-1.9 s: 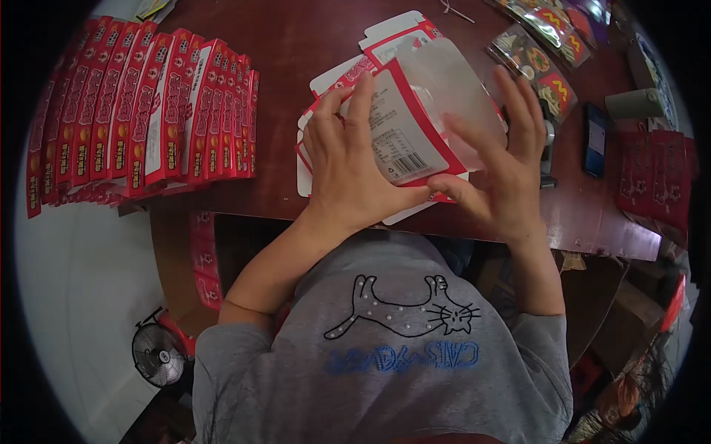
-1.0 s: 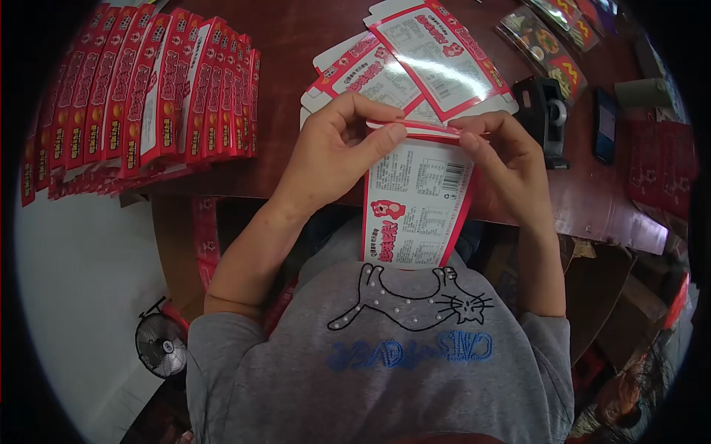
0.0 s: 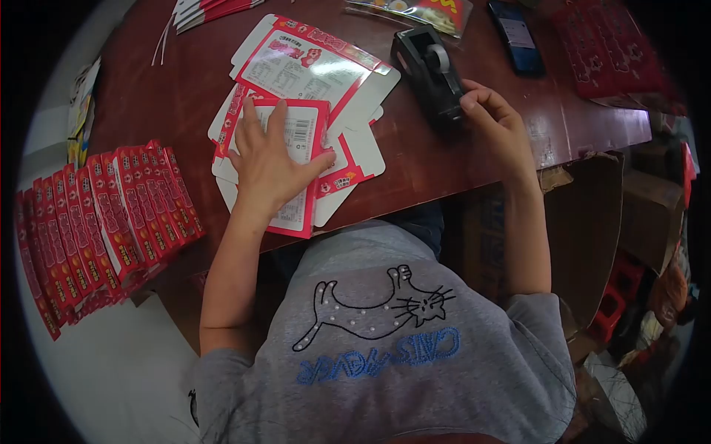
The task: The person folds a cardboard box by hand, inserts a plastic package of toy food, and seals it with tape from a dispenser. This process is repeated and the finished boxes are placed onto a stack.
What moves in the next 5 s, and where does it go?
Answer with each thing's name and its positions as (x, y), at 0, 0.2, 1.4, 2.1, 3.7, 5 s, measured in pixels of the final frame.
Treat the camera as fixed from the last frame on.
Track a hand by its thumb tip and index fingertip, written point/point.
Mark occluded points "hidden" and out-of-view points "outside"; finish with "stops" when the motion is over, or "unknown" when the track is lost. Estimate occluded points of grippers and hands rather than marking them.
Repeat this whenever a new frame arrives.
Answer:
red and white cardboard box: (283, 166) (292, 164) (317, 173) (303, 158) hidden (36, 271)
red and white cardboard box: (311, 67) (311, 67) (311, 67) (311, 67) (302, 63) (315, 148)
left hand: (327, 160)/(280, 106) (326, 174)/(310, 108) (330, 210)/(371, 170) (302, 210)/(344, 177) unknown
right hand: (466, 100)/(462, 101) (472, 123)/(470, 124) (392, 163)/(394, 143) (468, 129)/(468, 128) (308, 76)/(334, 31) (320, 152)/(325, 128)

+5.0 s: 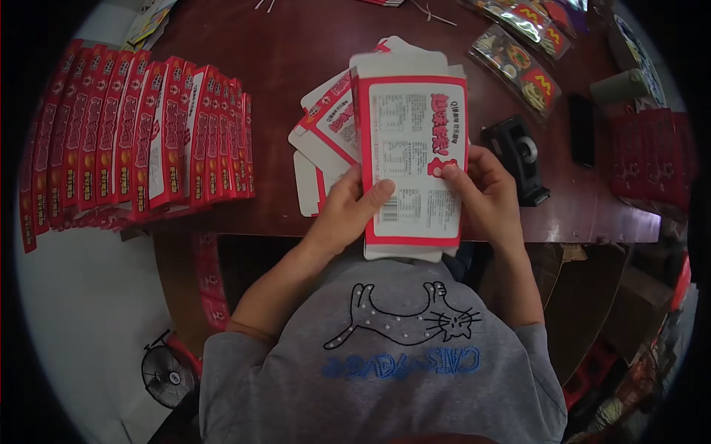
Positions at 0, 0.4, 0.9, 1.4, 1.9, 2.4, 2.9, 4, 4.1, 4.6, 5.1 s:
red and white cardboard box: (413, 161) (394, 202) (391, 210) (388, 212) (381, 140) (382, 132) (350, 163) (403, 221) (403, 224) (399, 233) (413, 233)
clear plastic toy food package: (517, 69) (517, 69) (517, 69) (517, 69) (506, 59) (518, 103) (471, 157) hidden hidden hidden hidden
left hand: (391, 182)/(389, 158) (361, 183)/(342, 138) (354, 162)/(346, 131) (361, 150)/(354, 146) (325, 166)/(299, 113) (381, 187)/(386, 98) (364, 207)/(347, 123) (390, 190)/(375, 143) (384, 185)/(375, 152) (374, 169)/(369, 164) (392, 187)/(390, 170)
right hand: (444, 170)/(446, 152) (432, 162)/(432, 142) (434, 157)/(428, 142) (419, 150)/(421, 145) (516, 81)/(524, 49) (559, 88)/(550, 59) (498, 137)/(475, 118) (450, 183)/(447, 158) (448, 188)/(439, 168) (437, 178)/(433, 160) (467, 205)/(460, 182)

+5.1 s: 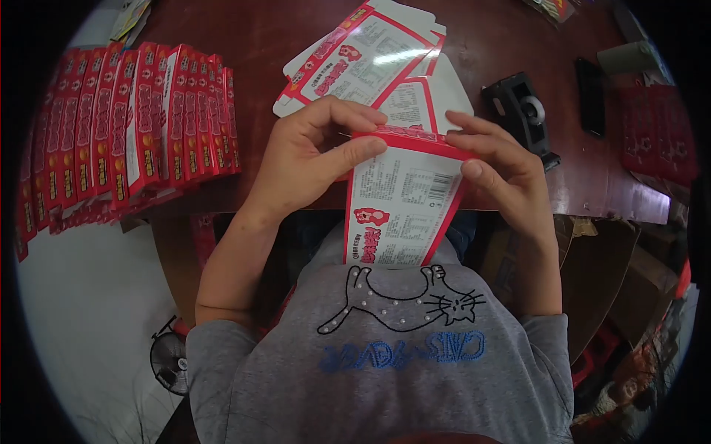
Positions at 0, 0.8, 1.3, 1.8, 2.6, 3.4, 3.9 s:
red and white cardboard box: (402, 200) (352, 133) (375, 164) (378, 162) (357, 126) (368, 139) (375, 139)
left hand: (376, 148)/(372, 128) (420, 149)/(428, 90) (405, 201)/(462, 178) (408, 202)/(459, 166) (393, 167)/(463, 138) (423, 189)/(471, 139) (419, 187)/(463, 156)
right hand: (466, 167)/(456, 140) (552, 171)/(551, 170) (501, 186)/(498, 153) (489, 184)/(503, 164) (562, 133)/(556, 133) (481, 160)/(482, 142) (474, 165)/(481, 149)

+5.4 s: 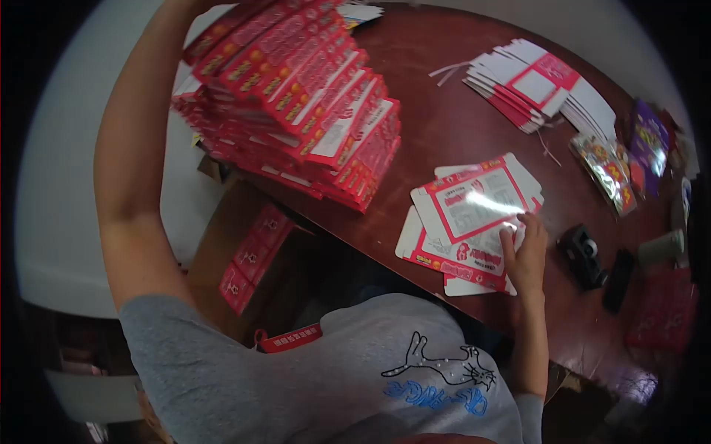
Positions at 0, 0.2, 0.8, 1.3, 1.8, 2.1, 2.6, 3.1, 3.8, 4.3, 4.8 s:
red and white cardboard box: hidden (479, 198) (484, 219) (500, 208) (490, 225) (515, 231) (485, 261) (479, 269) (466, 269) (459, 216) (473, 203)
clear plastic toy food package: (605, 172) (605, 172) (605, 172) (605, 172) (605, 172) (605, 172) (605, 172) (605, 172) (605, 172) (606, 166) (567, 229)

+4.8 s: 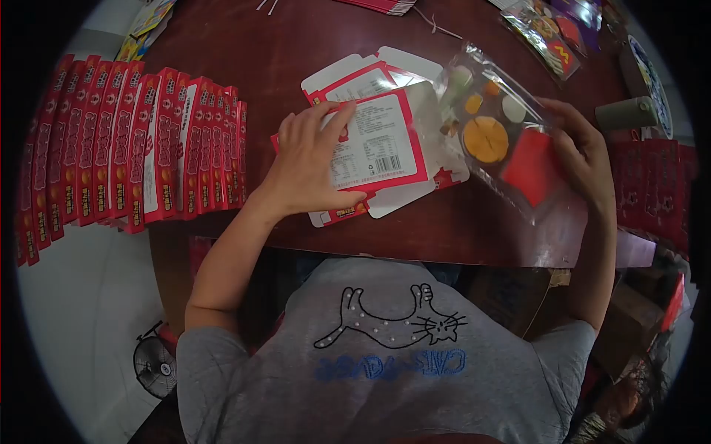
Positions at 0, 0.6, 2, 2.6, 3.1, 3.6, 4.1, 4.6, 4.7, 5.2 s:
red and white cardboard box: (355, 144) (355, 188) (395, 240) (380, 216) (387, 201) (388, 190) (384, 193) (384, 194) (384, 190) (371, 163)
clear plastic toy food package: (502, 133) (457, 176) hidden hidden hidden hidden hidden hidden hidden hidden
black tape dispenser: (530, 142) (530, 142) (530, 142) (530, 142) (531, 128) (520, 122) stops
left hand: (356, 194)/(354, 106) (357, 234)/(349, 153) (378, 185)/(373, 172) (381, 153)/(379, 128) (431, 191)/(423, 133) (416, 214)/(428, 151) (394, 236)/(441, 203) (400, 235)/(443, 205) (399, 235)/(436, 201) (356, 213)/(368, 164)
right hand: (556, 132)/(538, 100) (501, 155)/(501, 114) (434, 198)/(434, 187) (551, 183)/(568, 137) (516, 154)/(538, 146) (537, 167)/(535, 167) (492, 204)/(491, 190) (456, 200)/(460, 183) (475, 190)/(483, 179) (543, 161)/(538, 157)

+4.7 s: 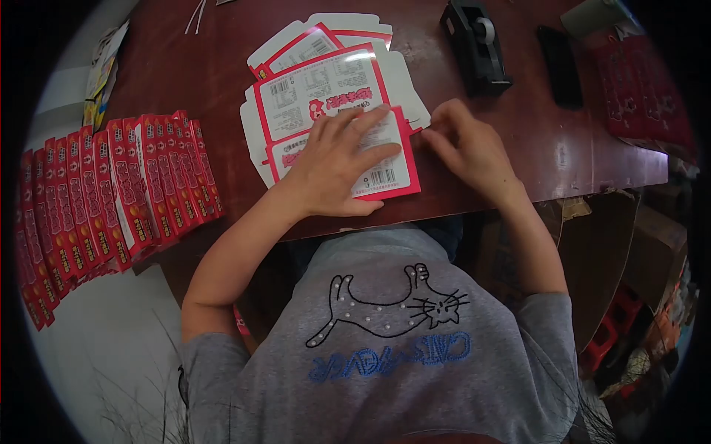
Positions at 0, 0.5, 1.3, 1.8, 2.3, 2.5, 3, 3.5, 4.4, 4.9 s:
red and white cardboard box: (344, 159) (321, 136) (339, 141) (134, 182) hidden hidden hidden hidden hidden hidden
red and white cardboard box: (322, 89) (322, 89) (322, 89) (322, 89) (283, 118) (272, 112) (226, 208) (217, 169) (295, 219) (268, 259)
left hand: (368, 201)/(395, 153) (309, 190)/(304, 137) (363, 189)/(397, 151) (255, 189)/(153, 63) unknown
right hand: (437, 129)/(443, 115) (507, 76)/(502, 74) (413, 150)/(417, 129) (340, 119)/(329, 66) (325, 104)/(311, 58) (321, 76)/(325, 57) (329, 150)/(309, 118) (341, 128)/(353, 81) (366, 135)/(370, 104) (366, 148)/(354, 127)

